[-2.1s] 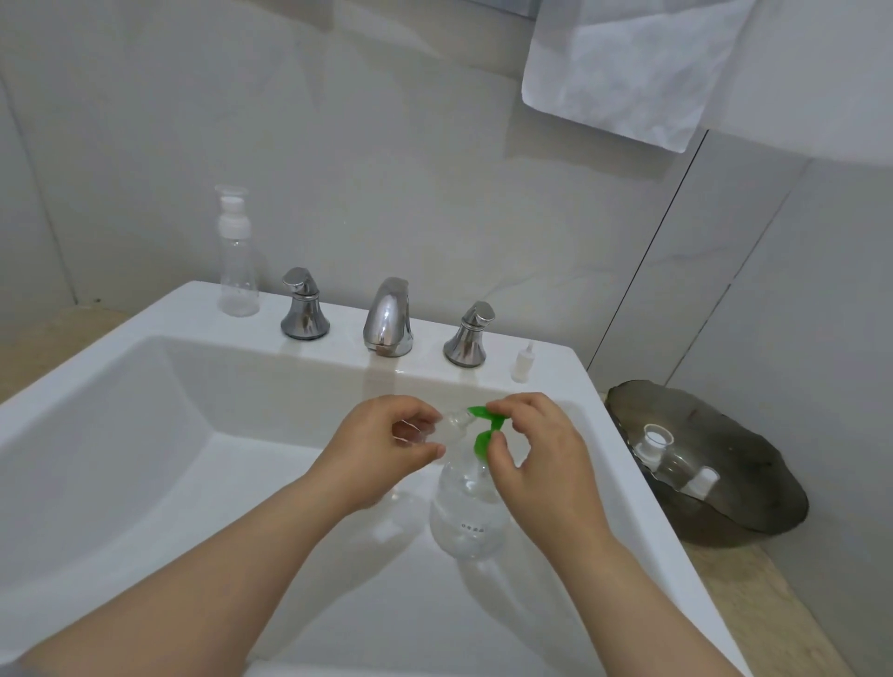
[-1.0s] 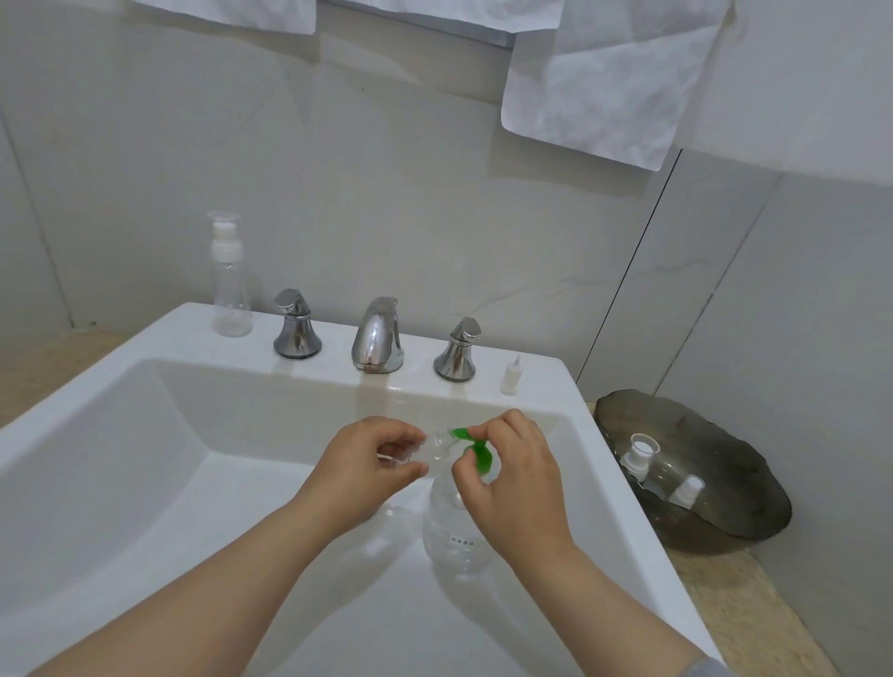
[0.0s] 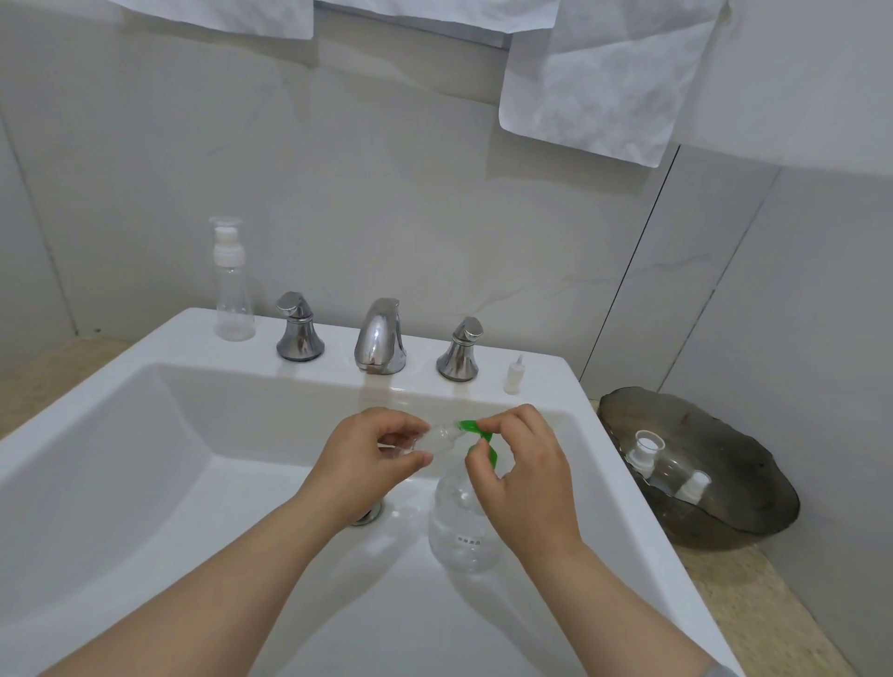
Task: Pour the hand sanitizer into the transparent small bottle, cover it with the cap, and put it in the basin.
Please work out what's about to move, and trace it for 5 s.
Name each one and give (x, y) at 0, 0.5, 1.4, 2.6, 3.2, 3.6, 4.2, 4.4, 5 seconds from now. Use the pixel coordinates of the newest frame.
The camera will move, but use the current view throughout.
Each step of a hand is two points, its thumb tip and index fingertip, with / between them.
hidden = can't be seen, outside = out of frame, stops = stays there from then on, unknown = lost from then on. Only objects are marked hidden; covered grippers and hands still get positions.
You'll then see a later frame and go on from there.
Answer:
right hand: (485, 437)/(477, 433) (478, 451)/(479, 452) (482, 441)/(475, 432) (488, 440)/(477, 427) (490, 438)/(486, 436) (479, 440)/(490, 455) (486, 434)/(483, 435) (485, 435)/(483, 434) (482, 435)/(492, 456)

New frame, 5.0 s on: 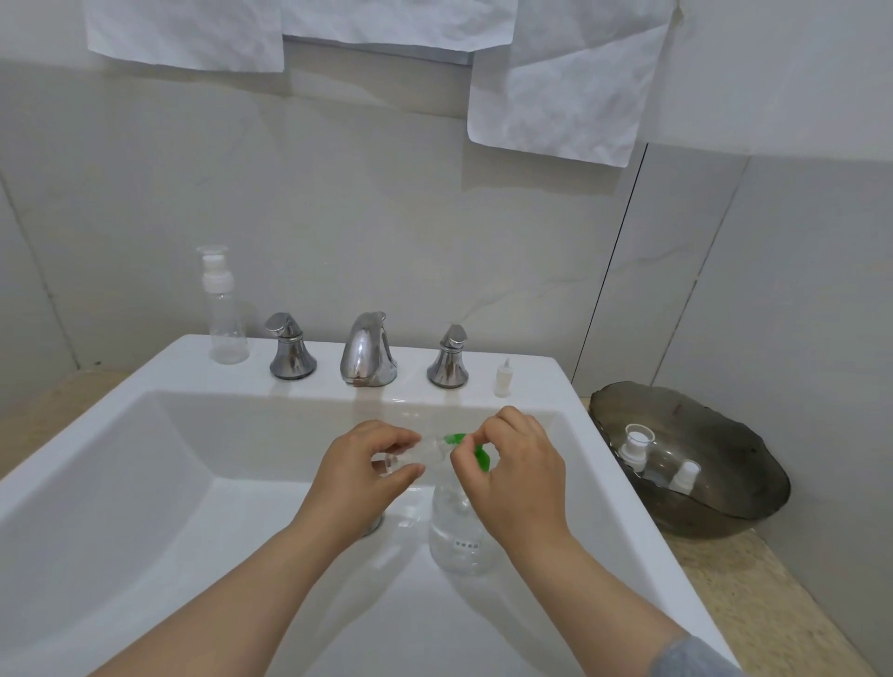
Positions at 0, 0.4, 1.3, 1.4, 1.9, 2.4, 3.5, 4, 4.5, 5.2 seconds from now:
right hand: (470, 439)/(482, 459) (474, 438)/(475, 447) (472, 443)/(483, 462) (471, 443)/(482, 462) (472, 436)/(470, 438) (466, 444)/(480, 459) (467, 441)/(477, 450) (468, 451)/(473, 457) (477, 440)/(474, 440) (470, 454)/(473, 457)

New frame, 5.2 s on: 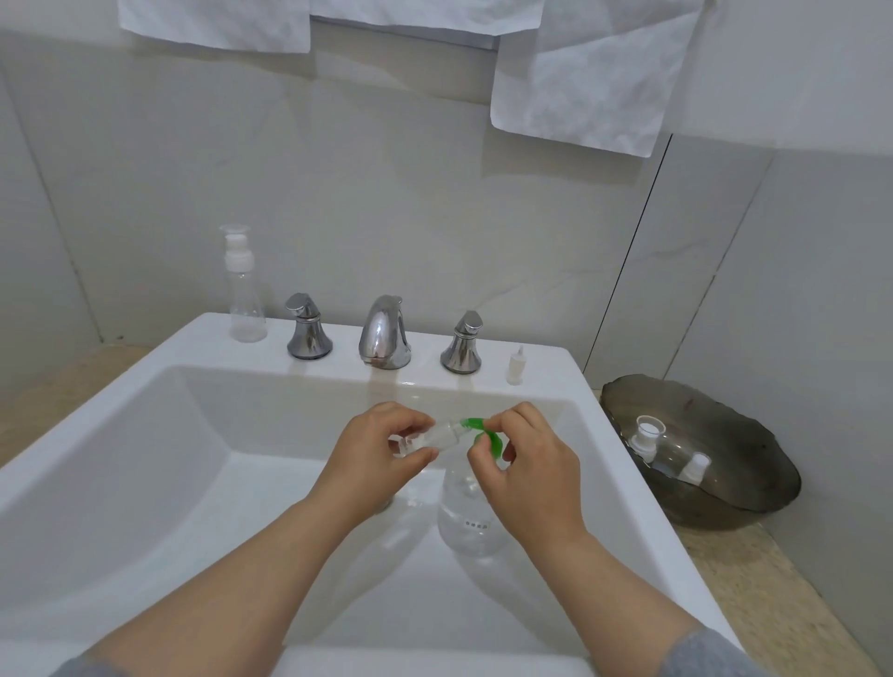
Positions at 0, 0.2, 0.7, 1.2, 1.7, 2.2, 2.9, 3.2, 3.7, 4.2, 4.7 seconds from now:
right hand: (483, 437)/(485, 440) (486, 438)/(485, 430) (487, 425)/(485, 432) (490, 429)/(488, 446) (498, 410)/(495, 418) (479, 416)/(460, 439) (488, 418)/(469, 442) (484, 417)/(465, 439) (493, 428)/(477, 451) (488, 396)/(473, 426) (478, 414)/(472, 438)

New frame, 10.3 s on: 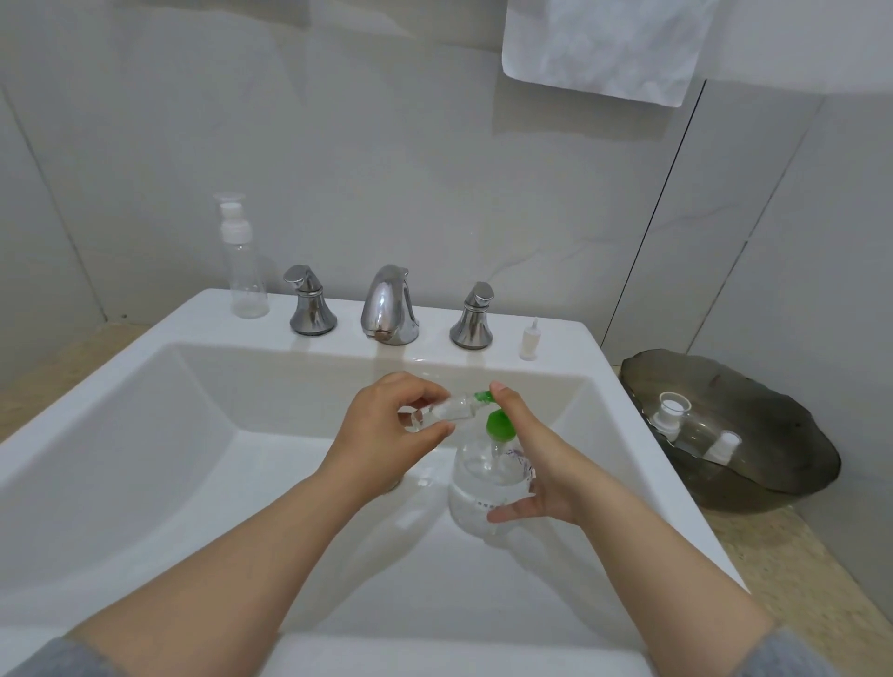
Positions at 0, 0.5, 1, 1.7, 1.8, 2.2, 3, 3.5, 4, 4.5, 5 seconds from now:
right hand: (490, 383)/(480, 413) (486, 385)/(480, 410) (490, 394)/(483, 417) (492, 386)/(484, 408) (494, 389)/(486, 410) (493, 390)/(482, 416) (495, 386)/(483, 415) (492, 390)/(482, 416) (504, 381)/(502, 405) (491, 388)/(472, 414) (496, 372)/(470, 416)

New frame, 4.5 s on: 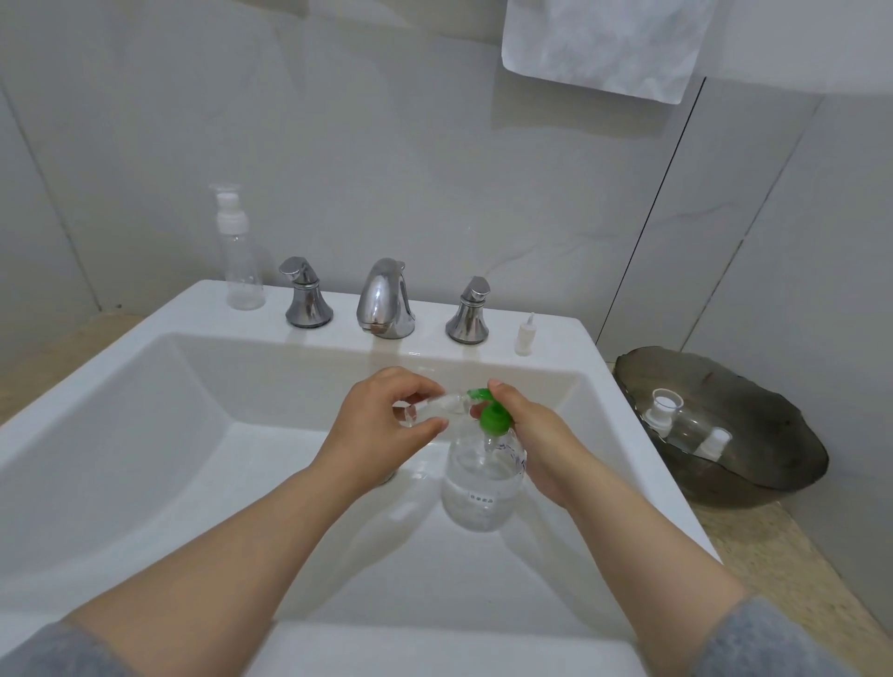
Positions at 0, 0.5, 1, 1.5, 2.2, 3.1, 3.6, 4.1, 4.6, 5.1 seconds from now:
right hand: (485, 383)/(467, 408) (491, 366)/(465, 410) (485, 434)/(478, 418) (473, 425)/(478, 413) (489, 392)/(477, 407) (480, 378)/(468, 403) (486, 376)/(472, 401) (492, 371)/(479, 400) (485, 383)/(477, 404) (495, 377)/(490, 406)

